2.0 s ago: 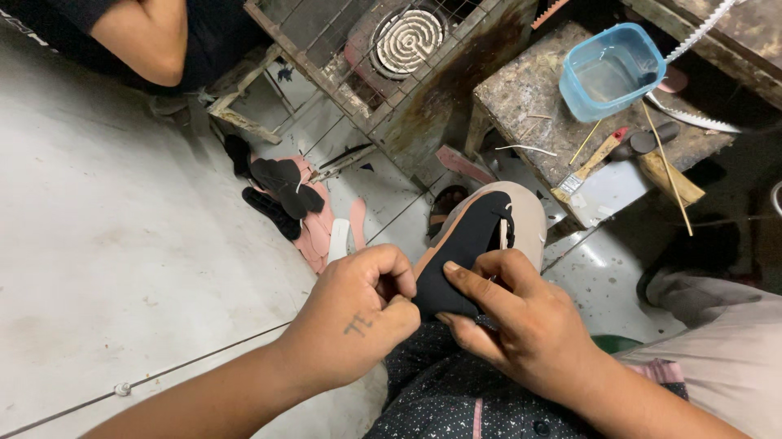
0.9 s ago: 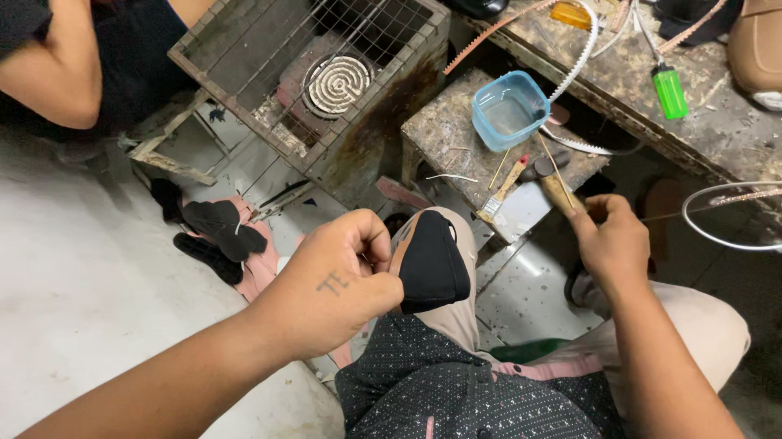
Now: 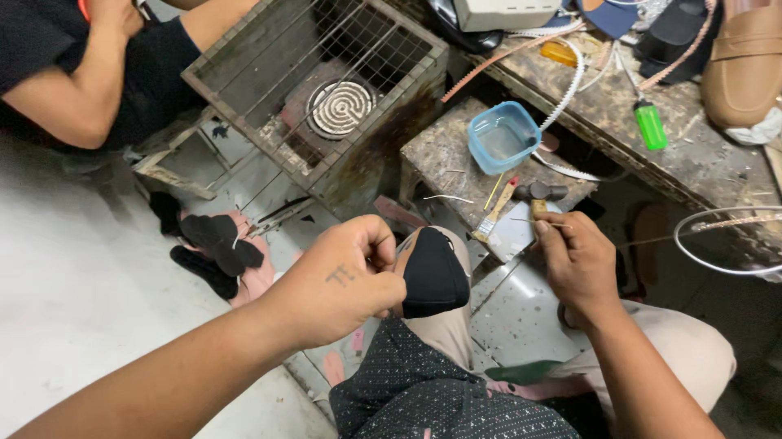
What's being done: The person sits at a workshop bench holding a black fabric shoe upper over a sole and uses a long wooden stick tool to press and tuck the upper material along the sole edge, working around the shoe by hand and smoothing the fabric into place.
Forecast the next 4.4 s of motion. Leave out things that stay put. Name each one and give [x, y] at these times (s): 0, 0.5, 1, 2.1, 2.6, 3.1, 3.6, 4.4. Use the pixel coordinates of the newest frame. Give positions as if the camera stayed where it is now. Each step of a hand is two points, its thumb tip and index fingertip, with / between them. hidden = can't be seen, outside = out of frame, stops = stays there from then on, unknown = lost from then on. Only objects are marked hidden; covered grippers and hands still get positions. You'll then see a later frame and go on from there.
black loafer shoe: [431, 273] [424, 268] [424, 254] [428, 256] [432, 260] [430, 264] stops
long thin wooden stick: [574, 227] [560, 179] [536, 96] [554, 122] [501, 102] [450, 109] [453, 122] [463, 126]
left hand: [397, 287]/[383, 272] [398, 277]/[382, 263] [396, 267]/[382, 254] [397, 265]/[385, 251] [403, 263]/[391, 246] stops
right hand: [542, 226]/[538, 221] [528, 195]/[531, 191] [500, 129]/[505, 123] [540, 134]/[534, 140] [488, 199]/[489, 175] [440, 233]/[435, 219] [431, 244]/[433, 231] [433, 245]/[443, 233]

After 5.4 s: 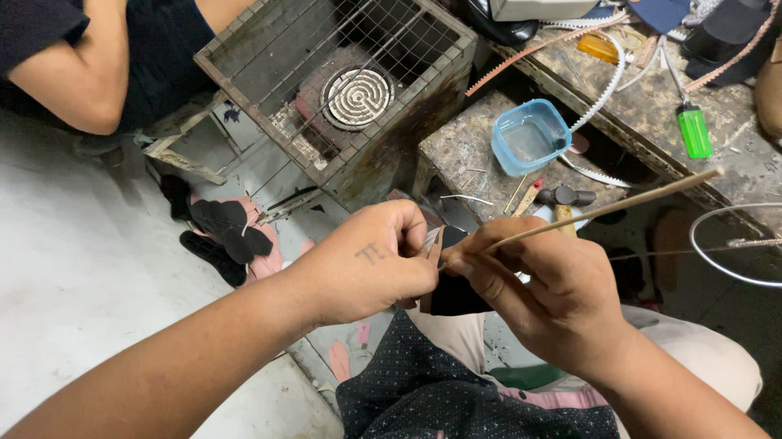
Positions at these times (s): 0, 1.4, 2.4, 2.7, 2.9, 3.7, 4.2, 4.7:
black loafer shoe: [452, 285] [465, 278] [492, 280] [487, 273] [484, 273] [482, 279] [483, 291] [480, 294]
long thin wooden stick: [580, 218] [647, 281] [602, 109] [584, 104] [579, 106] [628, 121] [651, 187] [647, 195]
left hand: [432, 271]/[412, 254] [438, 280]/[419, 264] [464, 277]/[442, 260] [458, 275]/[436, 258] [455, 275]/[433, 258] [455, 276]/[433, 257] [459, 281]/[442, 261] [458, 279]/[440, 258]
right hand: [464, 267]/[475, 261] [621, 287]/[584, 273] [550, 135]/[555, 126] [533, 129]/[540, 120] [532, 128]/[538, 118] [574, 142]/[569, 143] [525, 264]/[527, 237] [500, 274]/[502, 258]

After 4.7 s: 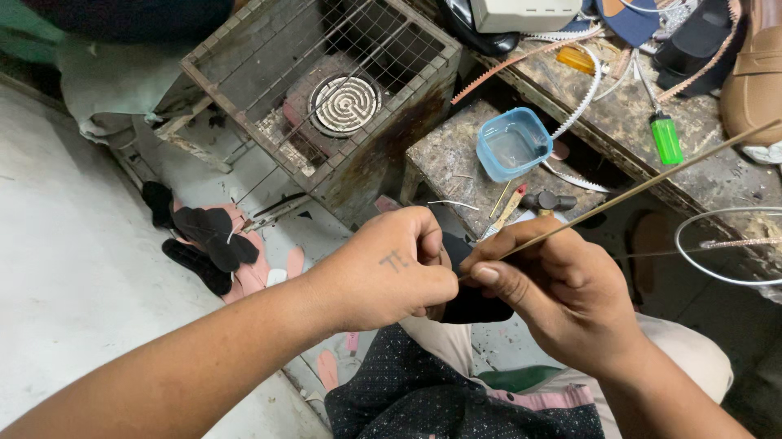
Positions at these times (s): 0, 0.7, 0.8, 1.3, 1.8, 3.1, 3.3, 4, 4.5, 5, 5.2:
black loafer shoe: [469, 295] [466, 301] [466, 301] [464, 301] [460, 302] [475, 283] [482, 283] [489, 291] [489, 292] [462, 278] [452, 276]
long thin wooden stick: [623, 198] [624, 228] [618, 245] [624, 250] [629, 299] [537, 212] [519, 194] [527, 182] stops
left hand: [448, 281]/[429, 261] [447, 283]/[429, 263] [447, 284]/[428, 263] [447, 281]/[427, 264] [445, 285]/[427, 267] [452, 283]/[428, 268] [456, 285]/[434, 268] [474, 286]/[451, 270] [475, 288]/[452, 272] [437, 260]/[419, 249] [421, 263]/[414, 251]
right hand: [487, 275]/[490, 260] [483, 288]/[480, 274] [483, 287]/[482, 273] [484, 294]/[484, 275] [477, 287]/[481, 273] [552, 232]/[548, 215] [542, 204]/[536, 183] [489, 288]/[458, 258] [480, 302]/[454, 263] [467, 316]/[438, 233] [459, 314]/[436, 235]

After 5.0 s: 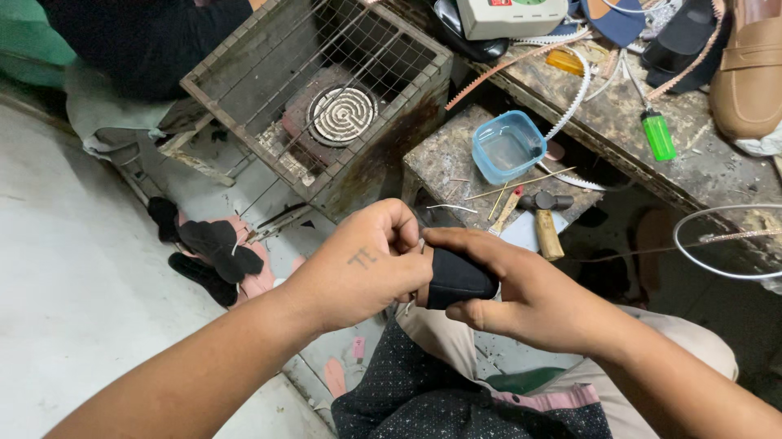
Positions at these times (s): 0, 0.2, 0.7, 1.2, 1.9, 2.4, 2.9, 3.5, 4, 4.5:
black loafer shoe: [457, 278] [447, 277] [456, 240] [467, 301] [490, 334] [481, 342] [485, 362] [474, 345] [474, 350] [474, 354]
left hand: [432, 262]/[414, 252] [417, 264]/[409, 254] [441, 301]/[410, 233] [493, 330]/[477, 263] [495, 344]/[510, 279] [505, 346]/[504, 298] [510, 359]/[498, 317] [494, 346]/[498, 326] [496, 357]/[499, 330] [489, 365]/[498, 335]
right hand: [463, 315]/[433, 236] [456, 313]/[430, 237] [448, 282]/[473, 195] [533, 315]/[511, 301] [543, 330]/[525, 324] [529, 339]/[511, 328] [532, 351]/[506, 345] [523, 359]/[504, 355] [518, 359]/[509, 366] [516, 362]/[523, 374]

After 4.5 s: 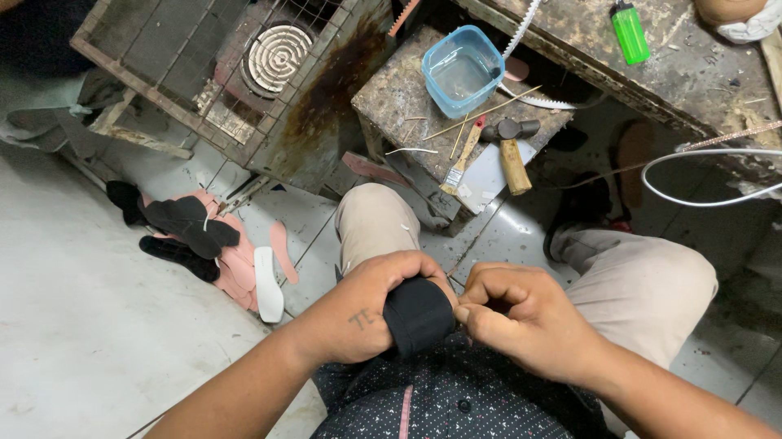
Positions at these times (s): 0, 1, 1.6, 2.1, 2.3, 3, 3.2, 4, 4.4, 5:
black loafer shoe: [420, 315] [424, 307] [420, 297] [423, 298] [422, 303] [508, 315] [504, 306] [489, 298] [487, 285] [504, 292]
left hand: [433, 326]/[443, 292] [441, 317]/[453, 284] [443, 298]/[451, 269] [442, 296]/[450, 253] [445, 297]/[454, 258] [476, 375]/[476, 267] [473, 361]/[478, 280] [454, 340]/[463, 265] [455, 329]/[456, 256] [482, 347]/[485, 265]
right hand: [467, 316]/[476, 326] [469, 311]/[480, 313] [473, 294]/[469, 298] [484, 308]/[469, 278] [485, 321]/[471, 286] [493, 311]/[495, 261] [501, 302]/[514, 250] [506, 340]/[491, 266] [493, 327]/[484, 261] [521, 324]/[512, 254]

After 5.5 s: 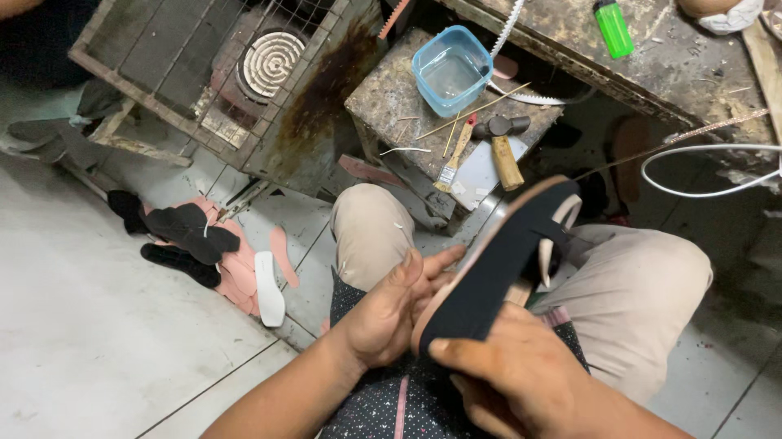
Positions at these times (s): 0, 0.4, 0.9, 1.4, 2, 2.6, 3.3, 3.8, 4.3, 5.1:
black loafer shoe: [499, 266] [333, 215] [329, 222] [349, 239] [345, 261] [379, 278] [523, 287] outside hidden hidden
left hand: [409, 253]/[469, 244] [290, 205]/[344, 187] [282, 212]/[332, 190] [330, 261]/[368, 227] [312, 283]/[359, 244] [405, 328]/[403, 283] [371, 211]/[359, 180] [370, 172]/[360, 160] [365, 148]/[354, 140] [382, 166]/[374, 159]
right hand: [464, 383]/[446, 344] [471, 291]/[470, 264] [444, 294]/[452, 300] [428, 293]/[441, 209] [402, 299]/[407, 226] [462, 303]/[447, 259] [653, 363]/[583, 309] outside unknown

